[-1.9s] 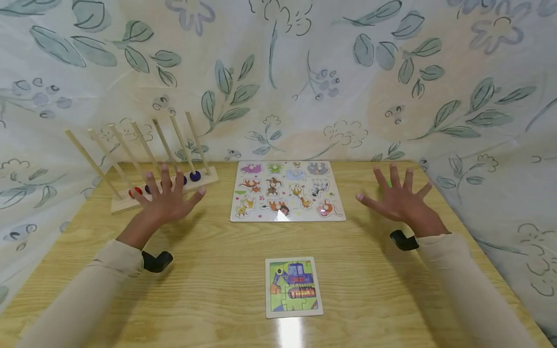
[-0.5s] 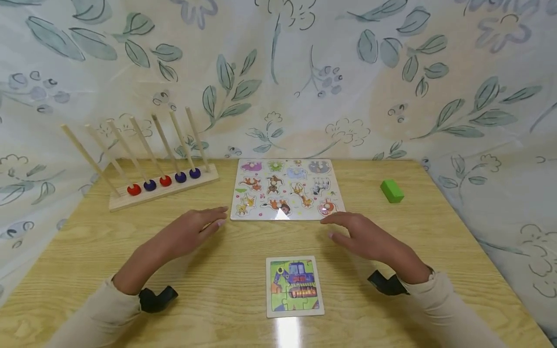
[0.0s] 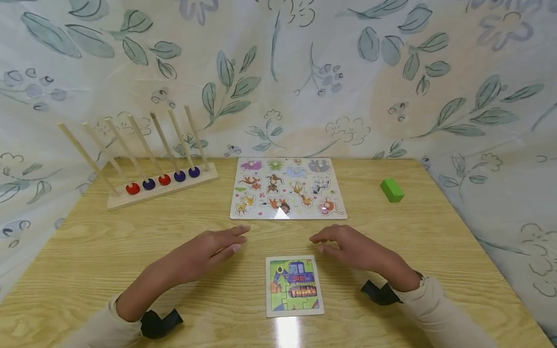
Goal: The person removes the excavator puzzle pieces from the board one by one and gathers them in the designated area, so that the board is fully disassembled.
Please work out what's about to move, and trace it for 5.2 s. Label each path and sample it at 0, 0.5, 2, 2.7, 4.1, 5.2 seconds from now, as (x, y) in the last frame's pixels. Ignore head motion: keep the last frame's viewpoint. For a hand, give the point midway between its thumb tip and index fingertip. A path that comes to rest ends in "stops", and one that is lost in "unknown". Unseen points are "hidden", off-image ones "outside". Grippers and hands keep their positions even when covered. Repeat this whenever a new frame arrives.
green corner puzzle piece with excavator arm: (278, 268) (278, 268) (278, 268) (273, 259) (274, 259) (308, 247)
left hand: (246, 244) (268, 275) (277, 294) (274, 297) (273, 300) (274, 294)
right hand: (318, 245) (309, 256) (293, 255) (274, 257) (274, 255) (310, 241)

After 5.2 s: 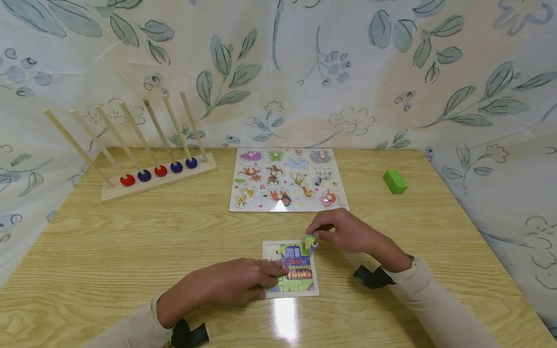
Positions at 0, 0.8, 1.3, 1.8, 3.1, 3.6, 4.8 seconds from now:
green corner puzzle piece with excavator arm: (311, 243) (328, 243) (330, 244) (329, 245) hidden hidden hidden
right hand: (313, 236) (332, 237) (332, 238) (330, 235) (297, 248) (284, 250) (278, 254)

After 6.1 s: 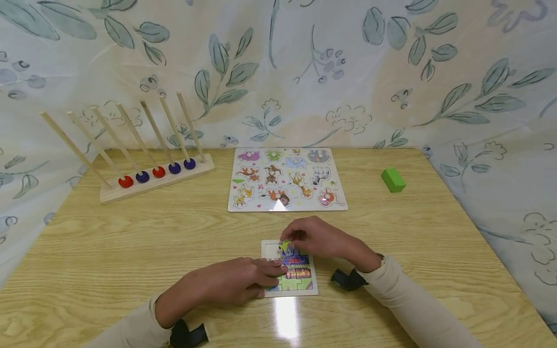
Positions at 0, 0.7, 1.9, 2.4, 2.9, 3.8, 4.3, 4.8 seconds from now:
puzzle piece with blue excavator cab: (289, 248) (292, 247) (318, 240) (334, 236) (343, 240) (348, 243) stops
right hand: (288, 245) (292, 241) (319, 235) (335, 232) (345, 234) (350, 235) (350, 233) (338, 232)

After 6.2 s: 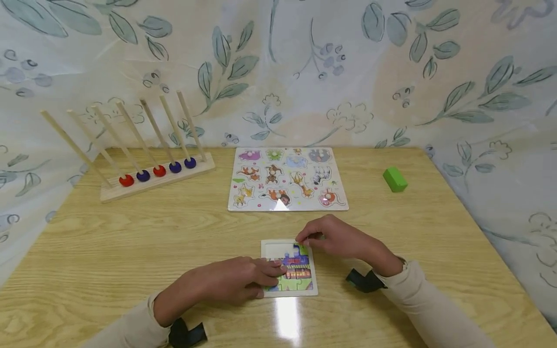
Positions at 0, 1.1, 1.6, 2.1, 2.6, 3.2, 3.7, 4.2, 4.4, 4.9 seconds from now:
green corner puzzle piece with blue stripe: (301, 249) (302, 250) (302, 250) (302, 249) (302, 248) (300, 248) (306, 244) (319, 243) (322, 242) (333, 241)
right hand: (303, 245) (296, 253) (297, 250) (299, 246) (299, 246) (299, 247) (306, 241) (317, 238) (321, 237) (334, 236)

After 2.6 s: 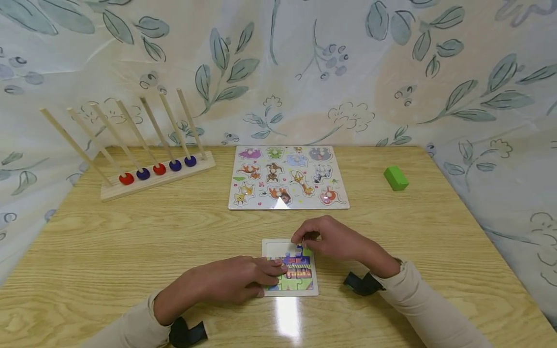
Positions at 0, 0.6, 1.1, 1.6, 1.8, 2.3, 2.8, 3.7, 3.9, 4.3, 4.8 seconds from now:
green corner puzzle piece with blue stripe: (303, 247) (301, 248) (307, 243) (320, 243) (323, 241) (334, 240) (354, 234) (365, 240) stops
right hand: (300, 245) (299, 246) (307, 240) (317, 237) (322, 237) (335, 236) (355, 230) (365, 236) stops

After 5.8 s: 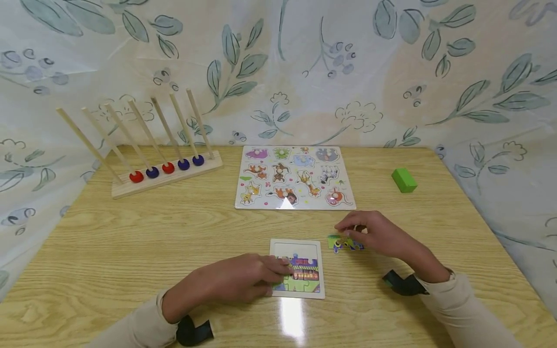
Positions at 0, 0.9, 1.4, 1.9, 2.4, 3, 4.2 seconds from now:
left hand: (283, 288) (282, 264) (280, 267) stops
right hand: (343, 233) (324, 245) (308, 254) (295, 255) (288, 255) (285, 258) (279, 262)

